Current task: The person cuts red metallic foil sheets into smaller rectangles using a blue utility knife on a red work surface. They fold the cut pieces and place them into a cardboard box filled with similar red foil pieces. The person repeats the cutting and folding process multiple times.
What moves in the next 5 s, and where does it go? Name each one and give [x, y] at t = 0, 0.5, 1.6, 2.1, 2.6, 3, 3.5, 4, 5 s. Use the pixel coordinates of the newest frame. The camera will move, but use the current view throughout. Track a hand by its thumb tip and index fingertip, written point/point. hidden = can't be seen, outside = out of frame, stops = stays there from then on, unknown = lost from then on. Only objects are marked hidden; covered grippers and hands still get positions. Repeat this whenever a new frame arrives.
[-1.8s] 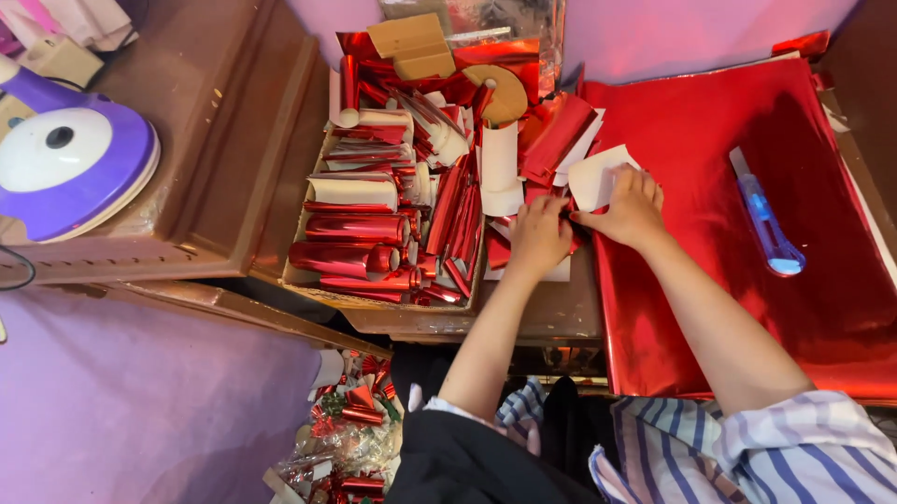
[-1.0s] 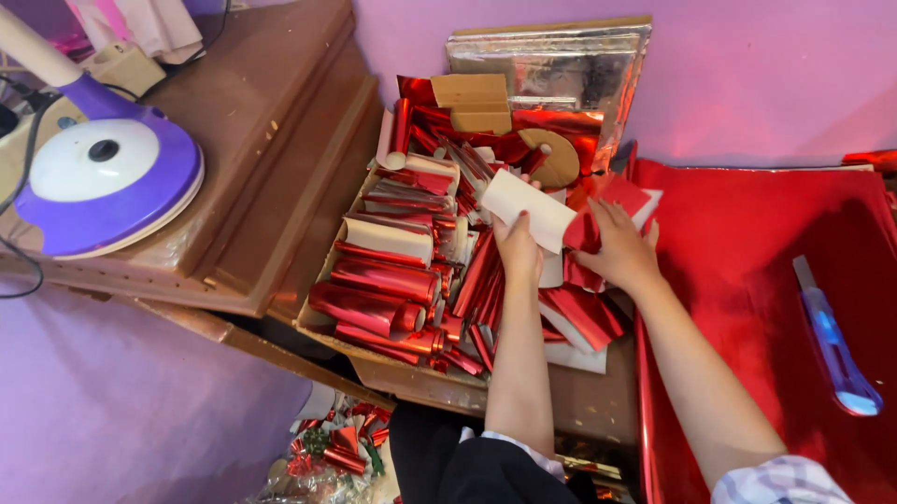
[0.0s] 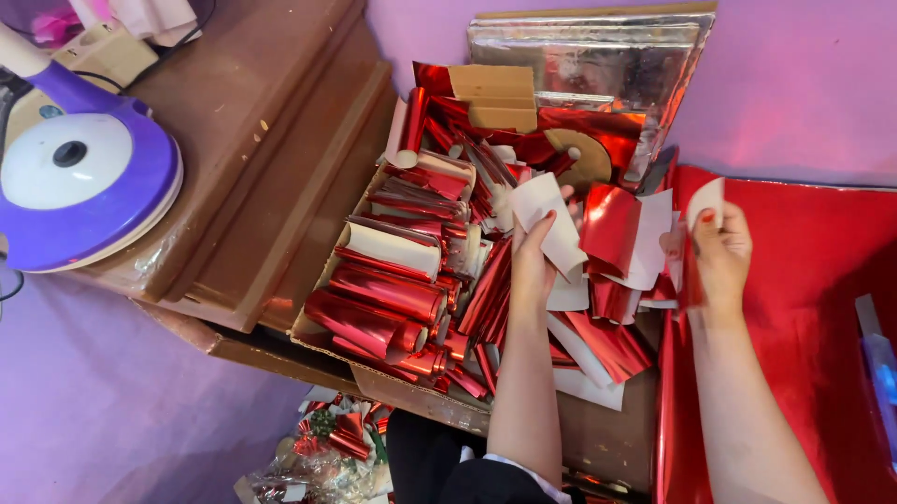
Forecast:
stack of white-backed red foil pieces: [548, 224] [595, 243] [558, 234] [559, 236] [609, 251] [611, 269] [589, 242] stops
small white-backed red foil rectangle: [699, 224] [649, 232] [633, 264] [660, 218] [617, 247] [612, 269] hidden hidden hidden
white-backed red foil rectangle: [612, 228] [612, 228] [612, 228] [612, 228] [612, 228] [612, 228] [612, 228] [612, 228] [661, 186]
left hand: [553, 213]/[527, 173] [606, 256]/[596, 207] [563, 226]/[507, 199] [570, 224]/[521, 191] [601, 205]/[594, 191] [624, 252]/[606, 196] [574, 205]/[560, 197] [519, 227]/[553, 195] [576, 211]/[549, 193]
right hand: [706, 213]/[703, 213] [681, 207]/[656, 206] [630, 251]/[644, 260] [708, 218]/[719, 200] [644, 222]/[658, 197] [630, 223]/[642, 213] [661, 212]/[654, 207] [672, 302]/[648, 227] [687, 199]/[682, 196]

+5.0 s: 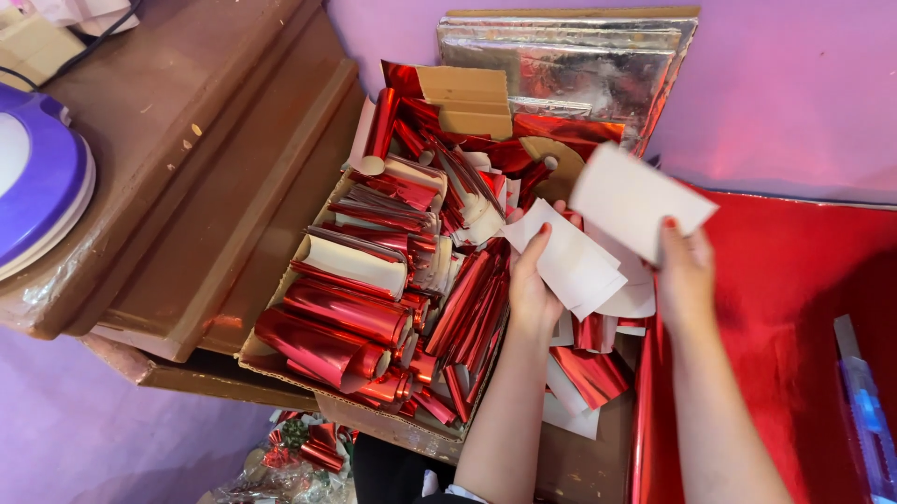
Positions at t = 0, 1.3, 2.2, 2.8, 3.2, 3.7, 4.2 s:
stack of white-backed red foil pieces: [566, 259] [546, 260] [555, 261] [562, 270] [568, 273] [551, 266] [557, 275]
white-backed red foil rectangle: [628, 287] [617, 253] [612, 273] [667, 221] [650, 225] hidden hidden
curled red foil piece: hidden hidden hidden hidden hidden [618, 268] [644, 229]
left hand: [551, 227]/[524, 207] [520, 230]/[534, 205] [549, 238]/[494, 218] [549, 239]/[511, 205] [561, 234]/[540, 201] [525, 252]/[528, 220] [546, 233]/[548, 218]
right hand: [667, 217]/[662, 212] [635, 249]/[641, 250] [630, 239]/[655, 240] [703, 219]/[699, 229] [682, 225]/[686, 229] [637, 246]/[641, 262] [672, 231]/[674, 232]

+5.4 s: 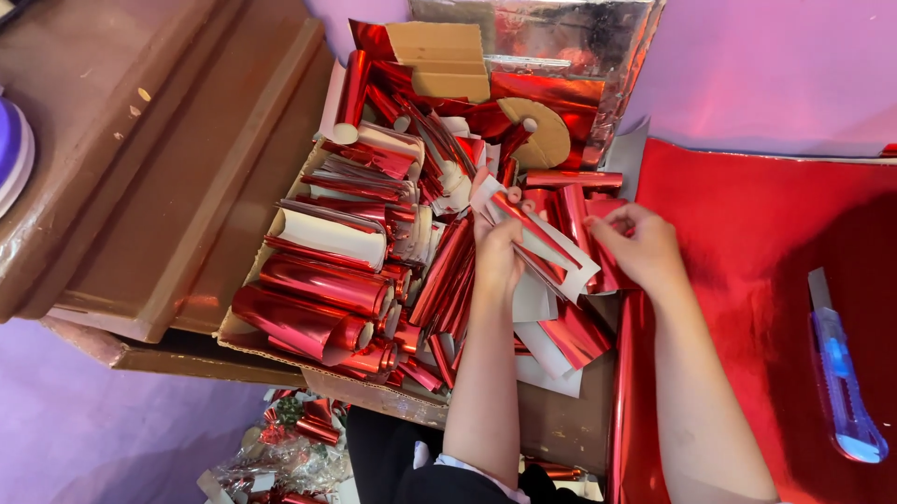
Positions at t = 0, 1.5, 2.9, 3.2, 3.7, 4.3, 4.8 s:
curled red foil piece: [589, 231] [585, 209] [543, 211] [542, 215] hidden hidden hidden
rolled red foil piece: hidden hidden hidden hidden [624, 217] [568, 218] [547, 225]
left hand: [529, 242]/[490, 170] [526, 232]/[474, 168] [546, 223]/[496, 162] [534, 217]/[496, 165] [524, 231]/[482, 163] [524, 231]/[481, 168] [533, 239]/[495, 174]
right hand: [591, 224]/[605, 226] [604, 209]/[613, 209] [545, 236]/[542, 216] [575, 223]/[567, 209] [615, 238]/[640, 198] [560, 235]/[563, 224] [565, 256]/[545, 222]

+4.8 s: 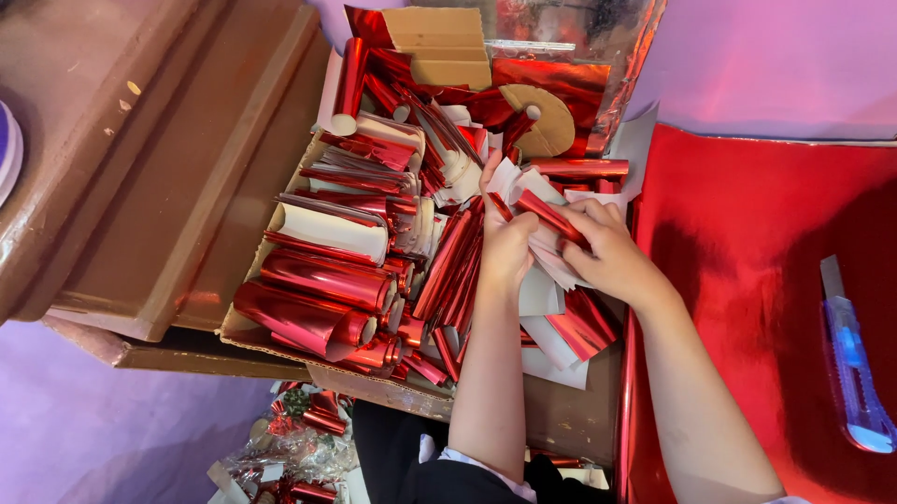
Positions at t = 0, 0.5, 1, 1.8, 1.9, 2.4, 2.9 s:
stack of white-backed red foil pieces: [540, 221] [545, 220] [549, 226] [538, 230] [526, 229] [542, 210] [517, 220]
left hand: [536, 230]/[497, 164] [543, 215]/[497, 156] [546, 212]/[507, 147] [550, 218]/[499, 172] [521, 210]/[463, 182] [608, 226]/[524, 192] [524, 201]/[462, 180]
right hand: [570, 247]/[549, 213] [559, 228]/[540, 222] [567, 222]/[574, 204] [557, 233]/[583, 224] [561, 232]/[582, 215] [620, 187]/[583, 184] [547, 239]/[583, 179]

